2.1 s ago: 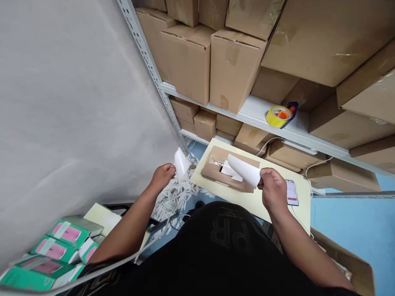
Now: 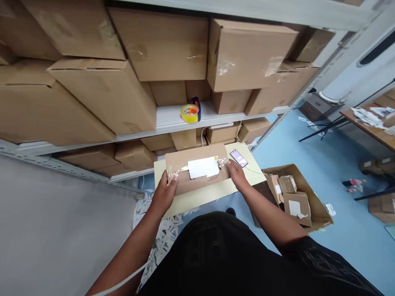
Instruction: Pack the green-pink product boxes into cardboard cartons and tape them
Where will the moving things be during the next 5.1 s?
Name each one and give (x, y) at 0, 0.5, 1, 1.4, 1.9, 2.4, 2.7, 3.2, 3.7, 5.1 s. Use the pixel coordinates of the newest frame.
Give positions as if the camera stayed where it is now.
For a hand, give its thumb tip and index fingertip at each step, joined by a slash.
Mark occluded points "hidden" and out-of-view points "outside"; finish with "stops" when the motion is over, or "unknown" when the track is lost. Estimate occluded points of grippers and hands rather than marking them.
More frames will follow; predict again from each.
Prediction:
small sealed cardboard carton: (197, 169) (272, 149) (319, 171) (298, 186) (298, 186) (298, 186) (298, 186) (298, 186) hidden hidden
white shipping label: (203, 168) (290, 149) (347, 170) (320, 189) hidden hidden hidden hidden hidden hidden
left hand: (176, 176)/(174, 167) (263, 141)/(257, 135) (325, 150)/(315, 145) (300, 149)/(295, 148) (244, 147)/(242, 150) (224, 169)/(223, 171) (226, 184)/(224, 187) (232, 198)/(230, 200) (224, 236)/(222, 234) outside
right hand: (229, 161)/(225, 159) (315, 159)/(302, 157) (361, 193)/(351, 191) unknown

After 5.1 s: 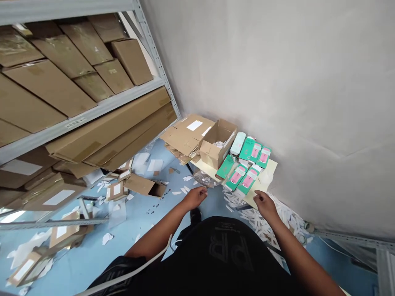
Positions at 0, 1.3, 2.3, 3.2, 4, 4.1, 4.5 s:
green-pink product box: (226, 167) (224, 164) (214, 170) (318, 290) outside outside outside
left hand: (207, 194)/(208, 193) (223, 180)/(217, 168) (207, 181)/(211, 177) (263, 259)/(270, 262) outside outside outside
right hand: (255, 197)/(254, 193) (232, 185)/(231, 181) (225, 175)/(225, 176) (320, 278)/(314, 268) outside outside outside

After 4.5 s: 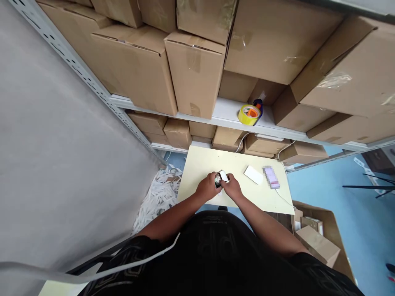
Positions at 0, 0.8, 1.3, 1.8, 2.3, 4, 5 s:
green-pink product box: (221, 179) (233, 172) (230, 165) (229, 151) stops
mint green bottle: hidden (222, 179) (223, 166) (214, 167) (220, 170) (253, 162) (234, 167)
left hand: (220, 187)/(216, 175) (225, 184)/(222, 175) (219, 172)/(221, 157) (203, 168)/(204, 154) (223, 165)/(213, 153) (258, 162)/(247, 155) (242, 168)/(233, 154)
right hand: (221, 181)/(224, 180) (229, 180)/(225, 180) (229, 175)/(231, 180) (232, 174)/(232, 166) (224, 185)/(225, 171) (261, 182)/(255, 170) (237, 182)/(235, 172)

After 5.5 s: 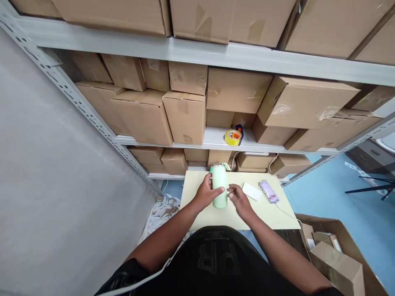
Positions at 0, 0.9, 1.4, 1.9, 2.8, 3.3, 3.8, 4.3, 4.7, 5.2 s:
green-pink product box: (213, 169) (217, 173) (220, 186) (224, 186) (232, 187) (236, 185) (236, 187) (236, 188) stops
mint green bottle: (219, 186) (256, 203) (257, 198) (253, 200) (240, 176) (239, 188) (233, 193) hidden hidden hidden
left hand: (225, 190)/(218, 176) (218, 170)/(211, 168) (219, 191)/(212, 187) unknown
right hand: (230, 193)/(229, 187) (261, 190)/(260, 187) (264, 187)/(264, 185) (259, 189)/(259, 185) (249, 173)/(253, 168) (239, 193)/(240, 182) (238, 200)/(239, 189) (237, 200)/(239, 191) (237, 198)/(235, 192) (236, 201)/(234, 197)

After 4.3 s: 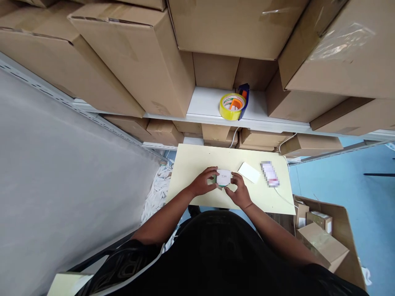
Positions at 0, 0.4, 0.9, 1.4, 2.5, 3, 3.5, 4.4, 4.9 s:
green-pink product box: (223, 178) (221, 179) (222, 179) (222, 180) (223, 180) (205, 168) (185, 152) stops
left hand: (216, 184)/(219, 176) (217, 183)/(218, 178) (219, 187)/(219, 183) (217, 189)/(219, 186) (222, 192)/(222, 182) (203, 176)/(200, 165) (188, 162)/(182, 150) (193, 200)/(194, 193) (218, 224)/(216, 215)
right hand: (226, 187)/(229, 177) (226, 185)/(225, 178) (224, 187)/(224, 182) (223, 189)/(222, 189) (224, 190)/(227, 177) (207, 177)/(209, 163) (190, 163)/(199, 151) (244, 214)/(245, 207) unknown

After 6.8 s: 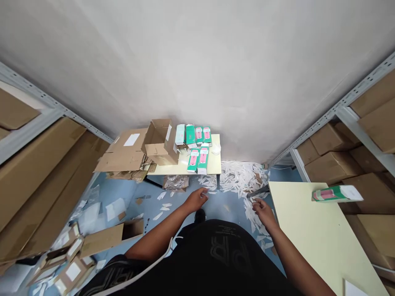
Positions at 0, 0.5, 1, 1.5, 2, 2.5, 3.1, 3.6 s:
tape dispenser with yellow tape: outside outside outside outside outside (317, 248) (325, 261) (325, 261)
left hand: (208, 197)/(209, 192) (214, 195)/(215, 192) (258, 208)/(258, 206) (285, 210)/(284, 209) (287, 195)/(287, 196) (290, 206)/(289, 205) (289, 203)/(286, 198) (226, 193)/(226, 188)

